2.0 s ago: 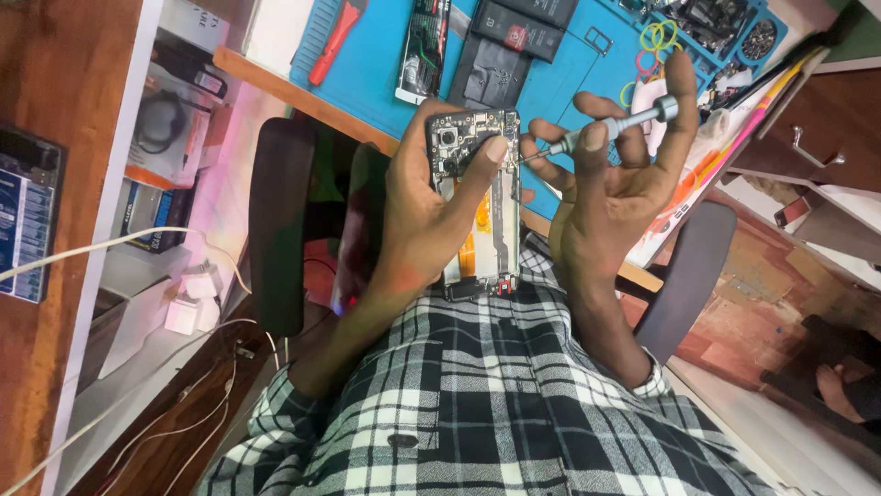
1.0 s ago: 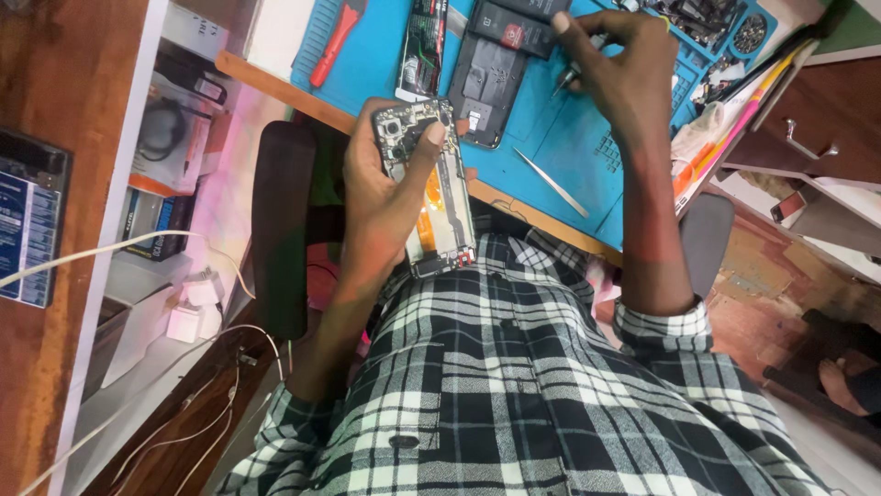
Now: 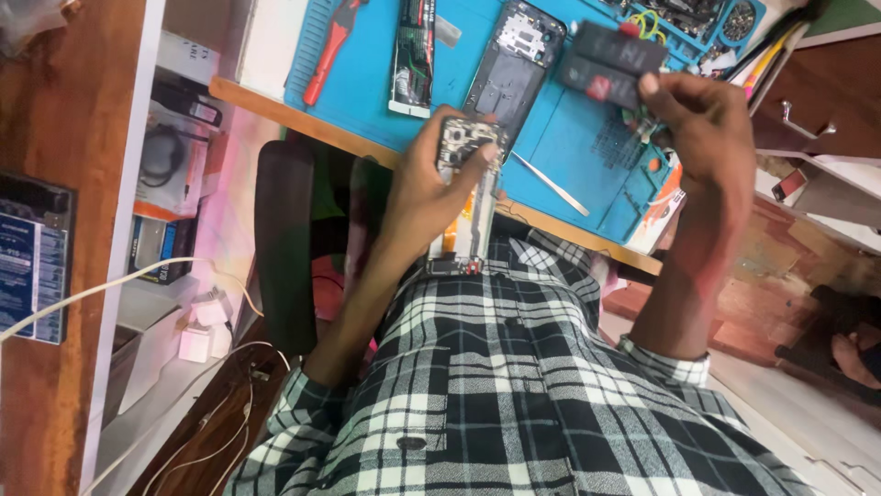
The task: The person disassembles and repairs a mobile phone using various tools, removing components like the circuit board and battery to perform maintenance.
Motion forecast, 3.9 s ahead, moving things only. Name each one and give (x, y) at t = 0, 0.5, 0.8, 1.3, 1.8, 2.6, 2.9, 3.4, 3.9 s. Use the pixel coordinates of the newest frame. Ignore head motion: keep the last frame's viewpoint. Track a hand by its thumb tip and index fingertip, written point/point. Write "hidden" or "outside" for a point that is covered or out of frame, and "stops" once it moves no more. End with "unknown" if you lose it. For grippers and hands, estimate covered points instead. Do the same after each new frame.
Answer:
opened phone with exposed circuit board: (464, 196) (453, 191) (475, 207) (471, 204) (468, 207) (435, 181) (458, 170) (473, 152) (494, 168)
silver precision screwdriver: (644, 127) (686, 108) (596, 58) (599, 58) (602, 57) (625, 92) (626, 95) (614, 113) hidden
black phone battery with red label: (613, 65) (627, 101) (622, 101) (613, 102) (602, 103) stops
black phone midframe: (512, 76) (512, 76) (524, 79) (518, 76) (512, 87) (533, 113) (534, 109) (543, 122) (573, 118)
left hand: (493, 152)/(484, 136) (485, 147)/(477, 133) (511, 166)/(500, 141) (506, 160)/(497, 133) (502, 169)/(492, 145) (466, 129)/(462, 107) (486, 122)/(492, 108) (495, 106)/(504, 92) (505, 107)/(525, 110)
right hand: (639, 73)/(630, 77) (649, 69)/(664, 59) (537, 68)/(569, 8) (541, 74)/(574, 30) (552, 61)/(569, 40) (577, 80)/(591, 74) (575, 78)/(584, 73) (584, 157)/(571, 94) (537, 261)/(513, 141)

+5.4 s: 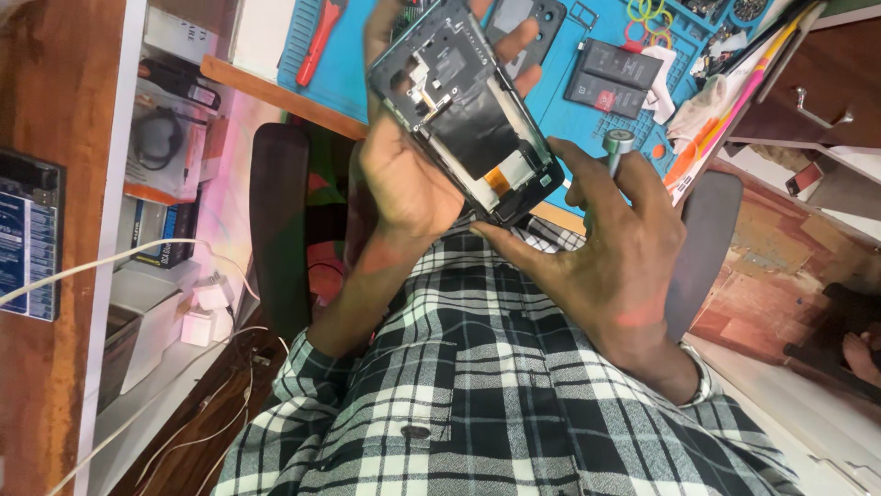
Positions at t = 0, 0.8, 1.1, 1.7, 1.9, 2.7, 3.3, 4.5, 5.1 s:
opened phone with exposed circuit board: (465, 121) (466, 124) (464, 125) (423, 144) (418, 153) (489, 188) (480, 189) (471, 188) (450, 175)
silver precision screwdriver: (615, 158) (612, 169) (612, 172) hidden hidden (705, 74) (645, 113) (620, 137) (553, 133)
black phone midframe: (467, 113) (467, 118) (465, 119) (587, 53) (531, 24) (507, 27) stops
left hand: (399, 75)/(414, 4) (426, 73)/(435, 18) (393, 75)/(430, 28) (401, 95)/(393, 44) (404, 101)/(389, 48) (510, 136)/(509, 84) (500, 138)/(499, 85) (491, 133)/(491, 82) (467, 121)/(460, 62)
right hand: (487, 232)/(559, 140) (485, 234)/(563, 147) (488, 237)/(564, 148) (577, 133)/(650, 57) (549, 109)/(605, 35) (728, 71)/(794, 13) (639, 114)/(768, 56) (595, 122)/(750, 78) (571, 125)/(610, 91)

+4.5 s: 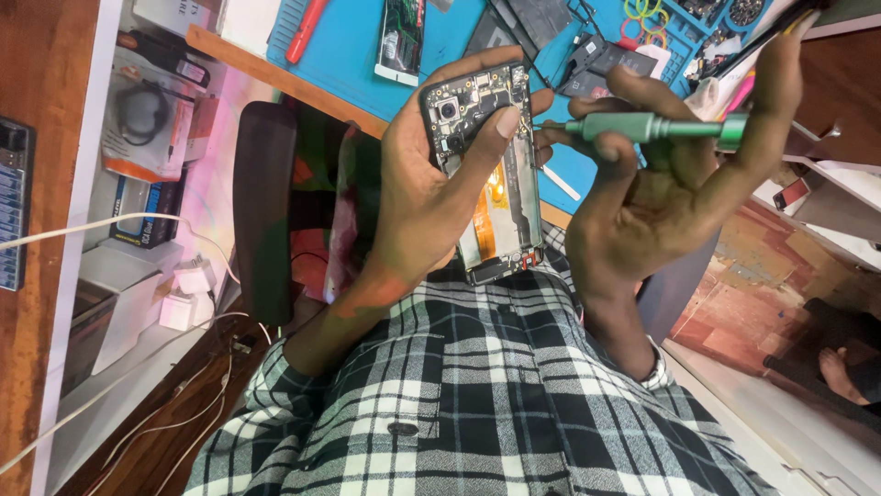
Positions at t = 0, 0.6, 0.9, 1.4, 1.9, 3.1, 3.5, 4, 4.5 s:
opened phone with exposed circuit board: (485, 172) (464, 158) (468, 163) (468, 161) (471, 166) (420, 164) (458, 156) (470, 151) (469, 150)
silver precision screwdriver: (640, 128) (573, 121) (556, 125) (564, 117) (564, 125) (598, 125) hidden hidden hidden
left hand: (511, 116)/(513, 65) (486, 103)/(482, 42) (494, 100)/(492, 42) (493, 100)/(488, 41) (499, 104)/(492, 47) (418, 97)/(420, 51) (478, 101)/(462, 49) (508, 125)/(455, 42) (519, 131)/(455, 53)
right hand: (616, 112)/(778, 75) (590, 115)/(641, 77) (565, 124)/(607, 87) (556, 121)/(612, 79) (584, 110)/(604, 86) (577, 138)/(598, 81) (512, 181)/(518, 133) (514, 161)/(516, 125) (526, 154)/(518, 127)

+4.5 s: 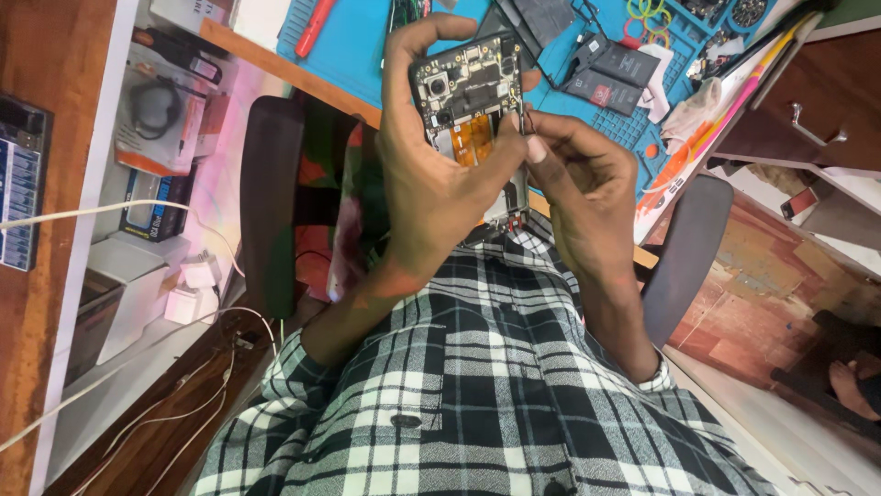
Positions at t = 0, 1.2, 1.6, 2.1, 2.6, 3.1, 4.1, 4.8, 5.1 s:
opened phone with exposed circuit board: (475, 141) (486, 144) (487, 143) (505, 142) (564, 127) (566, 148) (563, 162) stops
left hand: (524, 121)/(463, 42) (533, 130)/(459, 39) (544, 137)/(439, 30) (535, 147)/(447, 21) (593, 186)/(587, 161) (580, 170)/(600, 162) (595, 191)/(573, 167) (579, 202)/(576, 183) (576, 202)/(574, 184)
right hand: (531, 147)/(523, 120) (565, 145)/(547, 123) (551, 166)/(569, 133) (562, 161)/(593, 125) (581, 151)/(621, 125) (581, 164)/(615, 148) (573, 172)/(601, 143) (564, 177)/(595, 145) (564, 179)/(597, 150)

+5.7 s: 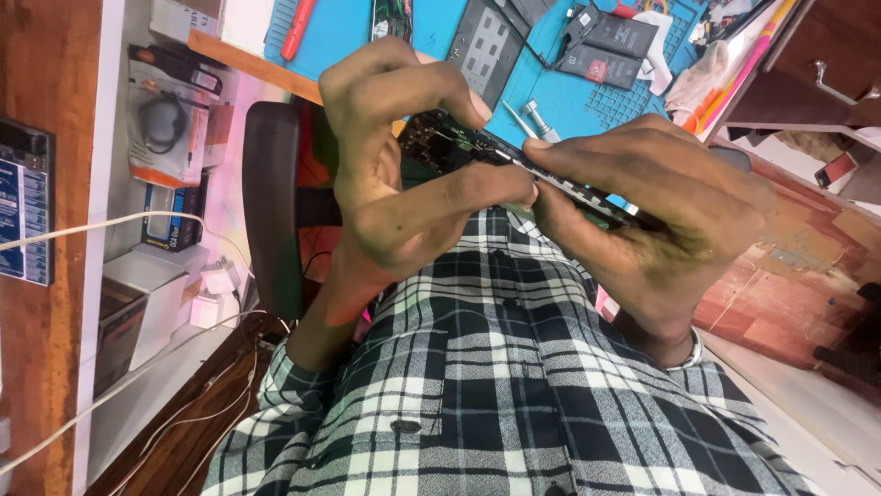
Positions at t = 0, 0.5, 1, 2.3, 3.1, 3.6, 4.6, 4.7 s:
opened phone with exposed circuit board: (516, 165) (517, 166) (516, 168) (537, 218) (552, 223) (548, 230) (538, 230) (535, 231)
left hand: (544, 202)/(534, 187) (541, 200)/(535, 187) (536, 206)/(529, 189) (541, 206)/(547, 187) (549, 228)/(561, 219) (521, 213)/(554, 211) (521, 234)/(520, 213) (489, 265)/(482, 224)
right hand: (525, 181)/(549, 146) (526, 184)/(549, 149) (529, 186)/(547, 148) (560, 211)/(553, 170) (571, 216)/(556, 180) (580, 214)/(559, 184) (580, 220)/(559, 191) (585, 219)/(566, 187)

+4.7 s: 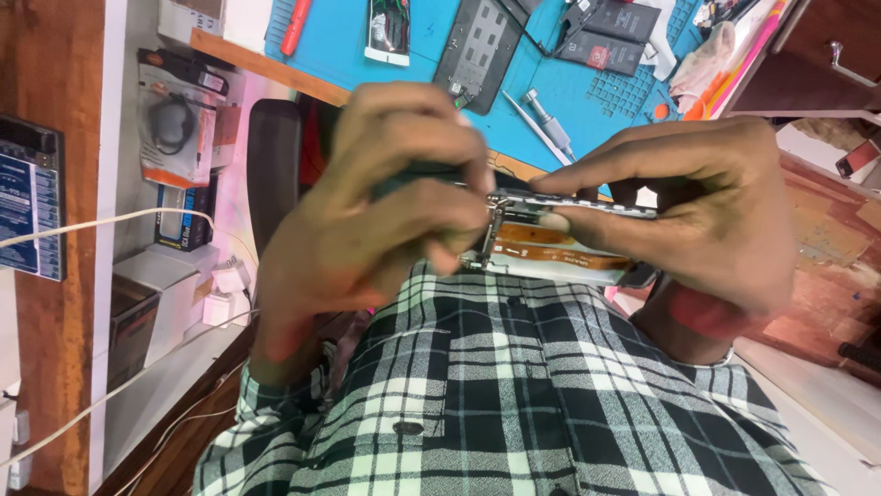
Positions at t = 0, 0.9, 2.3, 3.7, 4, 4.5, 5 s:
opened phone with exposed circuit board: (523, 227) (553, 165) (483, 148) (505, 134) (497, 146) (491, 134) (512, 124)
left hand: (476, 262)/(468, 221) (535, 148)/(529, 69) (463, 147)/(419, 65) (537, 136)/(421, 81) (534, 146)/(409, 87) (527, 136)/(405, 67) (554, 140)/(428, 30)
right hand: (575, 214)/(555, 182) (591, 161)/(609, 110) (555, 175)/(554, 146) (568, 169)/(592, 163) (568, 171)/(621, 166) (589, 148)/(627, 124) (607, 119)/(630, 92)

